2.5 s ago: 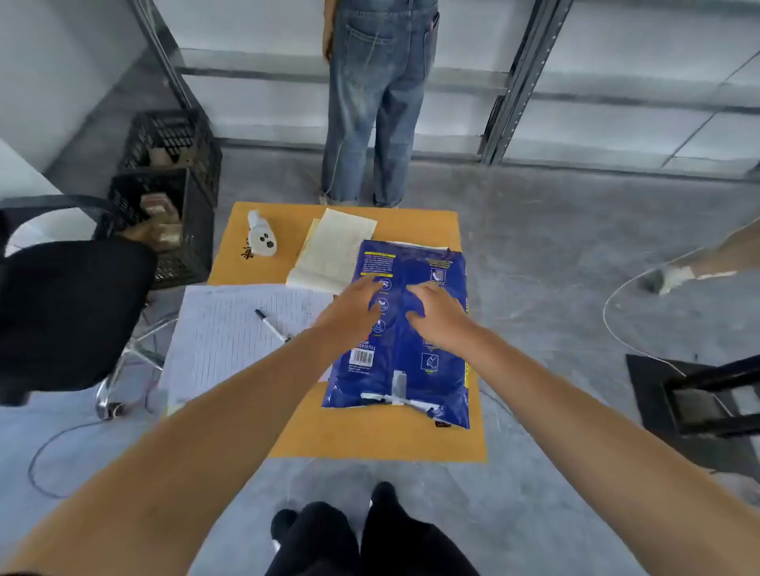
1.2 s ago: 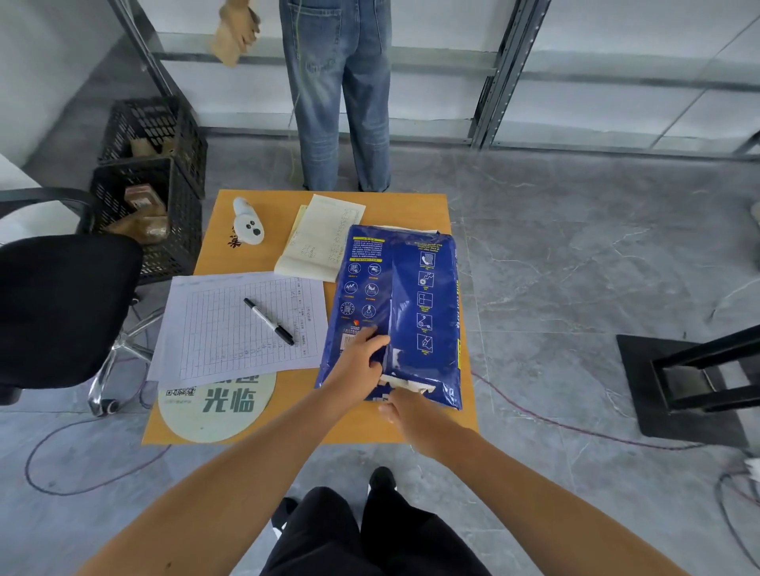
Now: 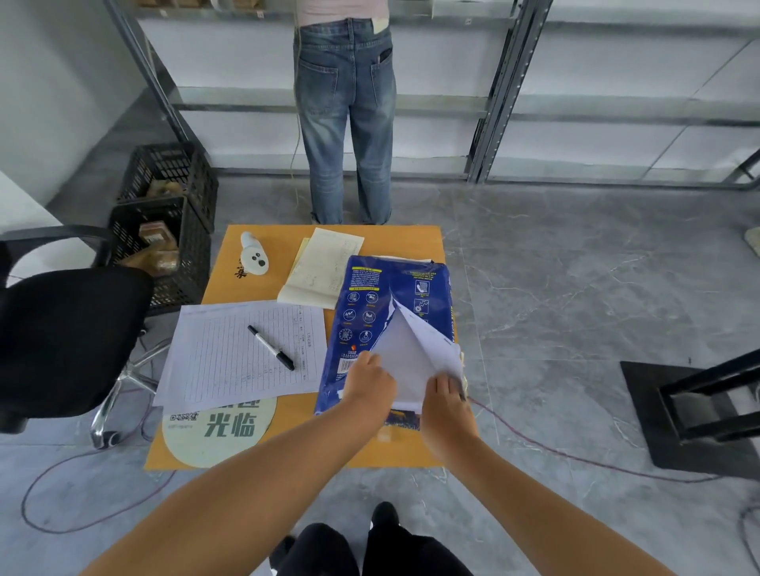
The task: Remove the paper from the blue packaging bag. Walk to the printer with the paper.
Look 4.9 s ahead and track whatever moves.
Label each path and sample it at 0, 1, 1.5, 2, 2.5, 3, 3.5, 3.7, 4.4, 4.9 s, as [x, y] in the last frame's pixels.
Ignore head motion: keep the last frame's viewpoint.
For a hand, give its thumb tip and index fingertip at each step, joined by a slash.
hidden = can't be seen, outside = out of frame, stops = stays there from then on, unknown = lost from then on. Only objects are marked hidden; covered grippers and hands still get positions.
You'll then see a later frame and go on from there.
blue paper ream wrapper: [389, 336] [392, 329] [393, 328] [396, 306] [396, 306] [396, 306] [396, 306] [396, 306] [396, 306] hidden
stack of blank white paper: [401, 360] [401, 360] [401, 360] [384, 374] [390, 387] [388, 398] [347, 481] [331, 536] hidden hidden
left hand: [372, 387]/[374, 384] [321, 401]/[319, 399] [320, 396]/[322, 403] [325, 396]/[324, 407] [331, 401]/[328, 412] [346, 390]/[347, 384] [308, 452]/[323, 446] [288, 493]/[305, 495] outside unknown
right hand: [427, 411]/[437, 376] [457, 395]/[450, 389] [435, 388]/[448, 383] [435, 433]/[427, 422] [428, 422]/[423, 412] [431, 392]/[432, 401] [423, 467]/[416, 477] [418, 506]/[417, 520] unknown

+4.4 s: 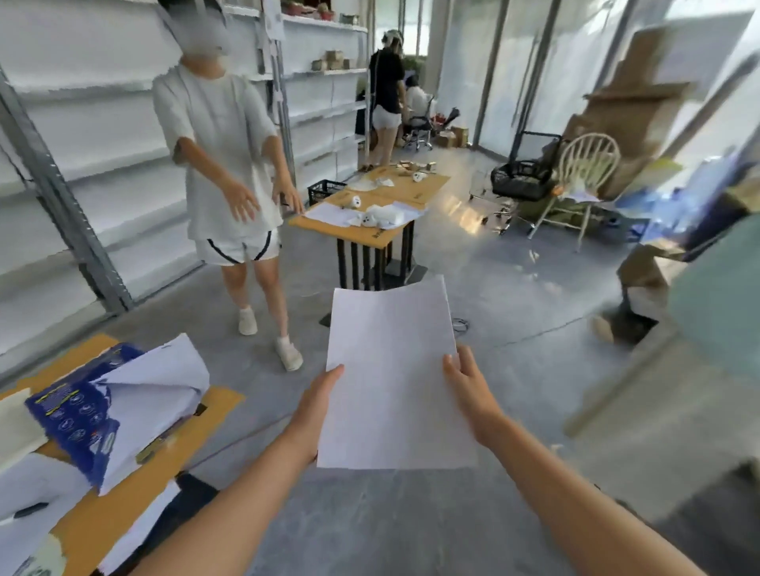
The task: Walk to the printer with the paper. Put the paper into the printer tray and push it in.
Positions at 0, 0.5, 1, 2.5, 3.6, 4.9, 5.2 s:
stack of blank white paper: [393, 375] [723, 558] outside hidden hidden hidden hidden
left hand: [344, 365]/[351, 368] [661, 493]/[650, 483] outside unknown
right hand: [445, 357]/[436, 351] outside outside unknown

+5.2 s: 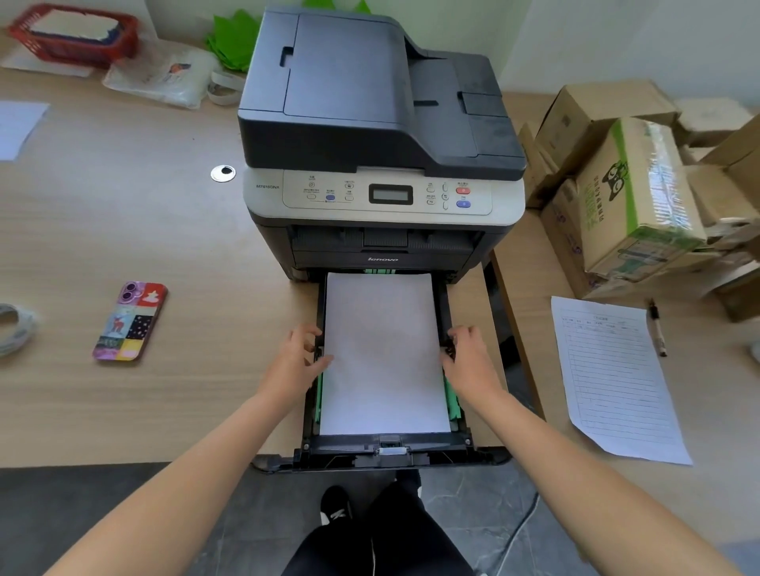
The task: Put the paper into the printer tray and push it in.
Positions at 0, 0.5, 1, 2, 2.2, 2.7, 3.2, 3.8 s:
stack of blank white paper: [382, 352] [385, 353] [385, 353] [385, 336] [380, 309] [380, 305] [383, 282] hidden
black printer paper tray: [384, 378] [384, 378] [384, 378] [386, 382] [380, 352] [380, 343] [385, 304] [387, 265]
left hand: [329, 356]/[319, 337] [309, 391]/[314, 397] [310, 394]/[324, 381] [369, 436]/[375, 404] [360, 383]/[362, 360] [352, 404]/[348, 406] [349, 337]/[348, 328] [344, 295]/[338, 288]
right hand: [444, 352]/[448, 331] [457, 379]/[461, 373] [456, 381]/[458, 372] [421, 362]/[406, 366] [414, 369]/[404, 374] [423, 383]/[427, 386] [442, 338]/[419, 324] [432, 296]/[421, 288]

